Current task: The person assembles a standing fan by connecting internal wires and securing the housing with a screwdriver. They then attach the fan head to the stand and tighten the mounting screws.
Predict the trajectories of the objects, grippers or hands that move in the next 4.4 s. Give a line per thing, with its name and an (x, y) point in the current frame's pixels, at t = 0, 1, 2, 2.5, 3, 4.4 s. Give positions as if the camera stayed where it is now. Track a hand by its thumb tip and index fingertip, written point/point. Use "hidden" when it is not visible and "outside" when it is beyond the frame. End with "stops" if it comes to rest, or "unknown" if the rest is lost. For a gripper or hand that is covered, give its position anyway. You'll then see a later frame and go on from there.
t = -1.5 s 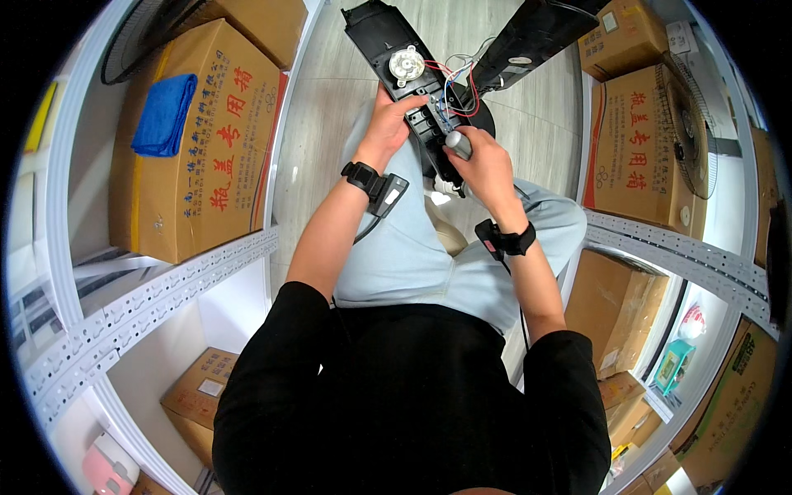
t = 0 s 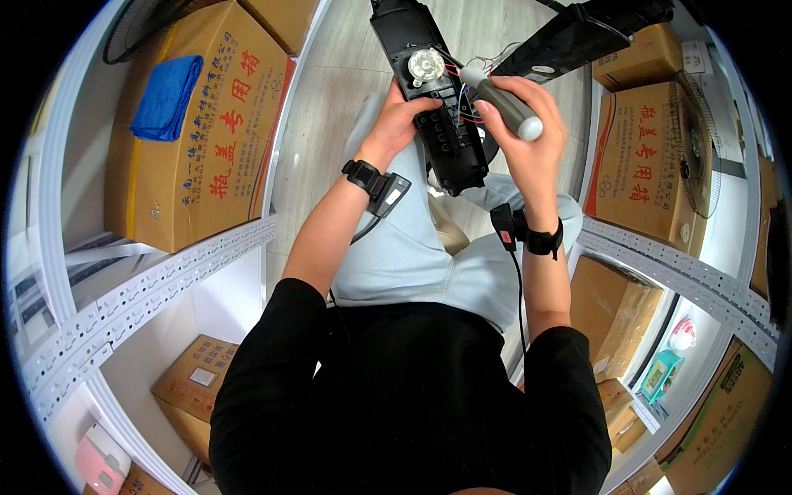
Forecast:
gray-handled screwdriver: (491, 95) (471, 76) (510, 118) stops
left hand: (439, 104)/(424, 68) (442, 106)/(420, 65) (432, 89)/(427, 73) (433, 88)/(431, 74) (423, 82)/(428, 77) (423, 81)/(427, 69)
right hand: (480, 106)/(499, 85) (456, 80)/(472, 61) (535, 125)/(532, 112) (539, 128)/(533, 115) (537, 128)/(533, 115) (523, 136)/(545, 121)

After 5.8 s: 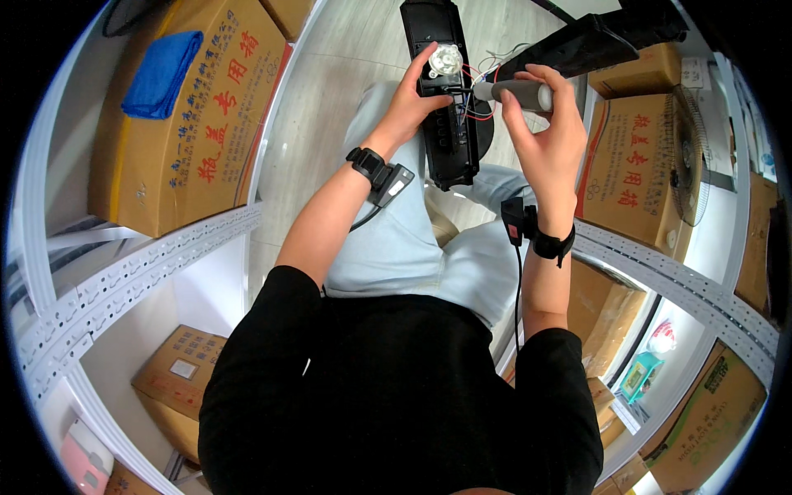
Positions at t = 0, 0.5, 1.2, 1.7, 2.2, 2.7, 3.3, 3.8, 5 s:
left hand: (454, 103)/(438, 46) (455, 106)/(432, 44) (453, 102)/(435, 61) (456, 102)/(444, 71) stops
right hand: (503, 92)/(529, 64) (518, 82)/(541, 54) (504, 84)/(523, 53) (521, 79)/(529, 41) (508, 90)/(532, 60) (513, 99)/(531, 71) (520, 95)/(524, 76) (518, 105)/(530, 76) (522, 101)/(539, 81)

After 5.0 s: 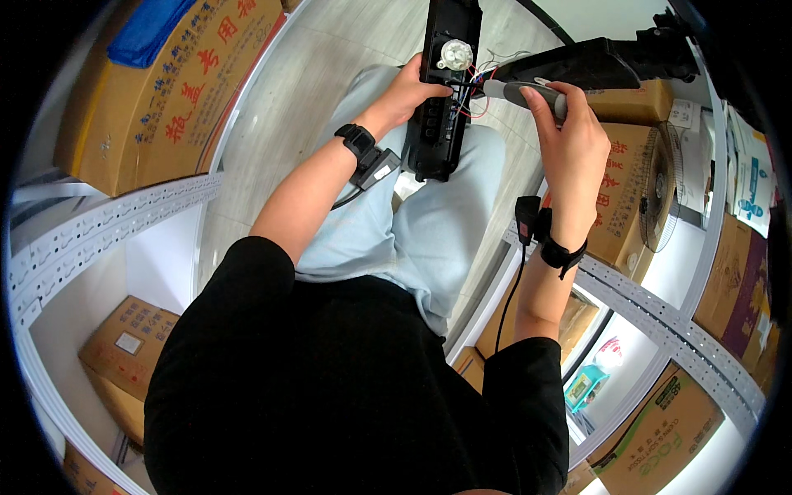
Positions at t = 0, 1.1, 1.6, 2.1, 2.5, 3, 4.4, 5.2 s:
gray-handled screwdriver: (510, 92) (513, 95) (537, 67) (524, 64) (539, 99) (530, 105) (524, 108) (523, 170)
left hand: (452, 90)/(447, 61) (448, 89)/(445, 60) (450, 91)/(446, 58) (451, 92)/(435, 38) (450, 79)/(446, 52) (443, 70)/(445, 63) (442, 68)/(447, 65) (447, 90)/(447, 55)
right hand: (532, 101)/(553, 87) (528, 108)/(551, 97) (550, 78)/(571, 76) (534, 75)/(554, 72) (564, 111)/(573, 108) (555, 116)/(562, 114) (540, 120)/(557, 114) (540, 181)/(566, 171)

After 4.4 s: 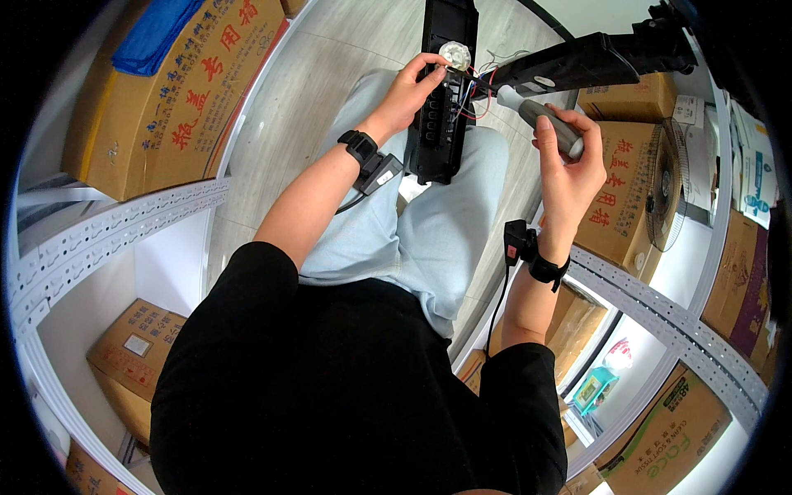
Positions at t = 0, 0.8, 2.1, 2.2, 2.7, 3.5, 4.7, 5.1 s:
gray-handled screwdriver: (525, 108) (525, 170) (500, 164) (499, 164) (504, 170) (503, 164) stops
left hand: (444, 70)/(448, 67) (450, 92)/(448, 57) stops
right hand: (541, 120)/(558, 113) (541, 181)/(567, 170) (508, 171)/(535, 145) (511, 169)/(537, 144) (516, 170)/(540, 144) (522, 166)/(541, 146) (522, 180)/(544, 166) (519, 180)/(541, 164)

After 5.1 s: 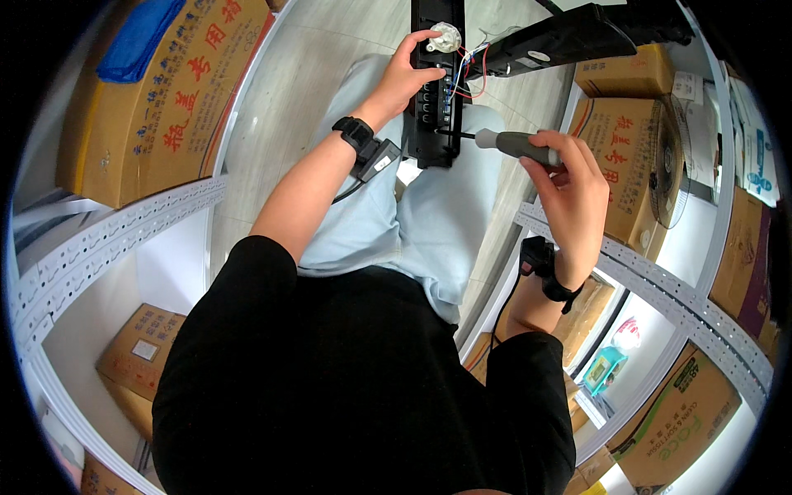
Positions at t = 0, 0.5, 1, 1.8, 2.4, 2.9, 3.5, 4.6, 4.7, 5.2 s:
gray-handled screwdriver: (501, 141) (498, 142) (498, 144) (501, 147) (499, 150) (497, 151) (502, 142) (520, 89) (516, 82) (537, 90)
black fan control panel cover: (437, 75) (437, 75) (438, 75) (438, 76) (438, 77) (437, 78) (433, 73) outside outside outside
black standing fan body: (578, 35) (578, 35) (578, 35) (578, 35) (578, 35) (578, 35) (578, 35) (555, 40) (551, 34) (580, 38)
right hand: (521, 156)/(543, 139) (522, 161)/(548, 143) (526, 160)/(547, 144) (520, 166)/(542, 141) (524, 171)/(544, 153) (523, 173)/(538, 153) (524, 158)/(538, 135) (528, 53)/(523, 51) (524, 51)/(518, 48) (545, 66)/(540, 57)

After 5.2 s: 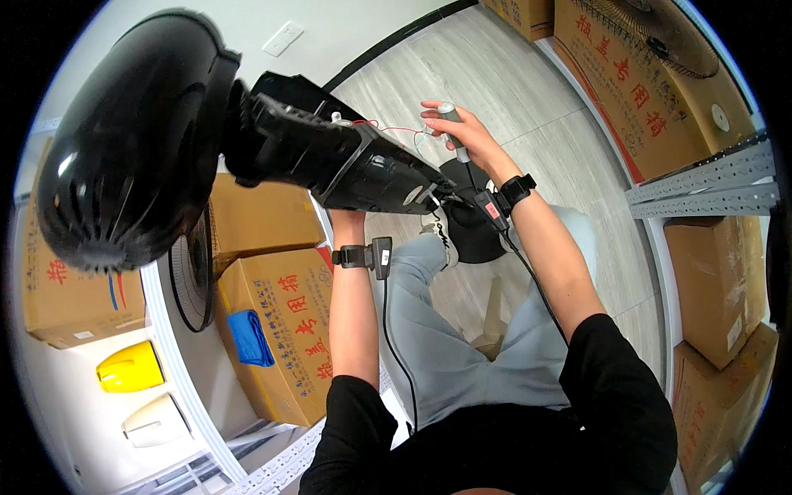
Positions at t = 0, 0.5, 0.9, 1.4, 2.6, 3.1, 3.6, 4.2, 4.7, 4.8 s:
gray-handled screwdriver: (458, 144) (443, 127) (440, 126) (450, 124) (428, 119) (440, 125) (434, 126) (436, 108) (423, 126) (425, 125)
black fan control panel cover: (324, 111) (356, 124) (352, 125) (360, 123) hidden hidden hidden hidden hidden hidden
left hand: (342, 160)/(345, 142) (364, 160)/(370, 144) (364, 155)/(371, 141) (359, 154)/(367, 140) unknown
right hand: (429, 123)/(424, 111) (432, 141)/(431, 139) (429, 136)/(431, 130) (421, 110)/(412, 105) (410, 137)/(414, 132) (433, 144)/(416, 132) (434, 145)/(405, 128) (421, 123)/(417, 114) (407, 131)/(400, 119) (407, 131)/(401, 119)

